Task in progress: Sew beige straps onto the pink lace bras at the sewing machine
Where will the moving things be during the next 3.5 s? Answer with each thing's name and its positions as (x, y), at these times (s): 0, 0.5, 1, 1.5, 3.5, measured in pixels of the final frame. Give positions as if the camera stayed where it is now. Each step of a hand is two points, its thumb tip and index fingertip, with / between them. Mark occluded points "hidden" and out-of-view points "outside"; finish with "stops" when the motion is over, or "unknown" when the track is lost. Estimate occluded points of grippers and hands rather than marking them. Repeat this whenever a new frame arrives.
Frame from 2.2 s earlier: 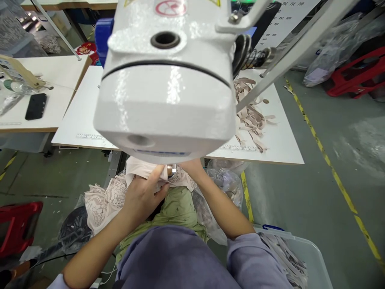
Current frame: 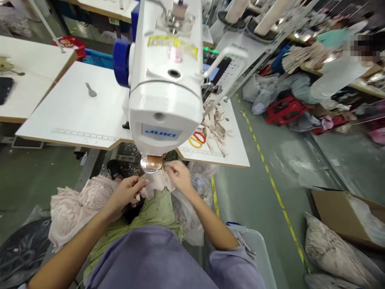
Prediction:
pink lace bra: (150, 185) (139, 192) (141, 189) (138, 190) (160, 197)
red and yellow scissors: (196, 139) (187, 158) (155, 206) (159, 210) (202, 136)
left hand: (148, 181)/(141, 191) (139, 179)/(138, 191) (141, 183)/(141, 193) (137, 184)/(134, 193) (144, 199)/(166, 186)
right hand: (171, 166)/(166, 164) (191, 157)/(191, 152) (164, 208)/(164, 195) (170, 211)/(168, 199) (169, 177)/(167, 180)

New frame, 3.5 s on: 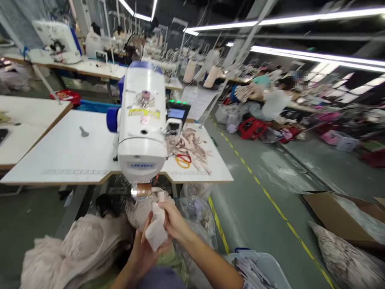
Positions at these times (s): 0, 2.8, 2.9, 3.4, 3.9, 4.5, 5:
pink lace bra: (153, 225) (135, 196) (134, 195) (137, 197) (140, 195) (159, 216) (156, 228)
left hand: (137, 229)/(159, 213) (139, 212)/(141, 193) (139, 212)/(141, 192) (143, 210)/(143, 190) (148, 211)/(135, 187) (161, 254)/(162, 223) (156, 233)/(158, 226)
right hand: (159, 202)/(159, 205) (153, 174)/(153, 172) (156, 174)/(157, 173) (160, 185)/(159, 186) (157, 192)/(158, 195) (166, 212)/(163, 218) (160, 229)/(162, 236)

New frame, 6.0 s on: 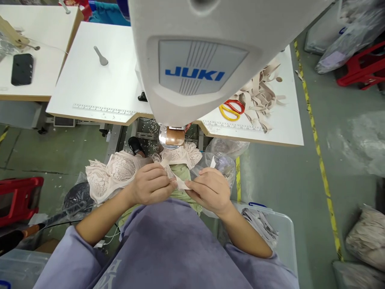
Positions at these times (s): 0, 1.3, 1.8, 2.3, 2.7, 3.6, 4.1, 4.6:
pink lace bra: (177, 180) (117, 173) stops
pink lace bra: (182, 155) (182, 155) (166, 157) (190, 205) (190, 175) (186, 193) (191, 192) (184, 163)
beige strap: hidden hidden hidden hidden hidden (185, 197) (200, 151) (200, 135)
left hand: (174, 182)/(172, 189) (160, 168)/(163, 162) (95, 188)/(95, 197) (182, 174)/(178, 180) (184, 164)/(177, 174) (196, 216)/(188, 207) (184, 172)/(182, 185) (174, 150)/(185, 138)
right hand: (184, 186)/(182, 188) (197, 163)/(206, 150) (168, 166)/(176, 150) (191, 218)/(211, 218) (247, 95)/(248, 98) (189, 207)/(193, 201) (256, 143)/(210, 148) (209, 129)/(199, 131)

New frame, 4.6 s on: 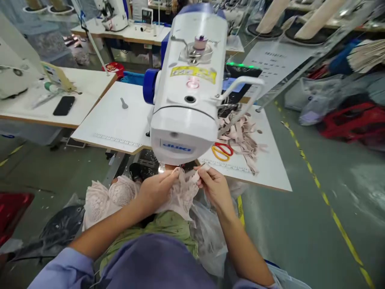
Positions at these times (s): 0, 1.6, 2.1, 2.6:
pink lace bra: (179, 195) (169, 193) stops
left hand: (172, 183)/(181, 173) (170, 175)/(176, 174) stops

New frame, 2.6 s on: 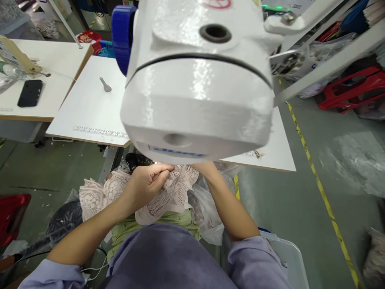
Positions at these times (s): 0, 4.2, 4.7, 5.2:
pink lace bra: (170, 193) (162, 188) (177, 204) (188, 209)
beige strap: hidden hidden (205, 167) (188, 180)
left hand: (167, 172)/(173, 169) (145, 173)/(143, 181) (170, 202)/(168, 209) (149, 200)/(146, 205)

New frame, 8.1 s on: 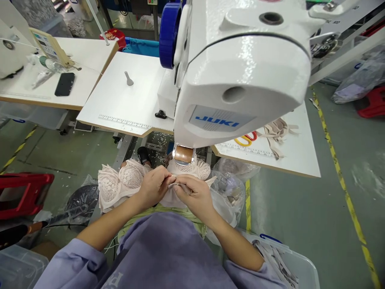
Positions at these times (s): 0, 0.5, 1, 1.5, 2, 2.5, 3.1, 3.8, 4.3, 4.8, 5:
pink lace bra: (177, 193) (182, 189) (184, 189) (186, 187) (187, 175) (185, 175) (192, 173) (196, 170) (192, 169) (190, 168) (189, 167)
beige strap: (173, 183) (183, 173) (185, 178) (185, 174) (188, 156) hidden hidden hidden hidden hidden hidden
left hand: (171, 176)/(170, 181) (176, 180)/(179, 180) (180, 179)/(181, 180) (182, 174)/(177, 179) (169, 160)/(181, 158) (165, 158)/(181, 157) (178, 161)/(184, 155) (175, 161)/(182, 157) (173, 160)/(182, 155) (173, 159)/(175, 152) (175, 159)/(171, 157)
right hand: (175, 185)/(169, 185) (187, 173)/(183, 175) (186, 180)/(184, 186) (187, 178)/(184, 179) (191, 155)/(195, 164) (191, 160)/(186, 154) (197, 154)/(199, 162) (196, 152)/(196, 155) (195, 151)/(193, 153) (194, 151)/(195, 151) (197, 157)/(197, 153)

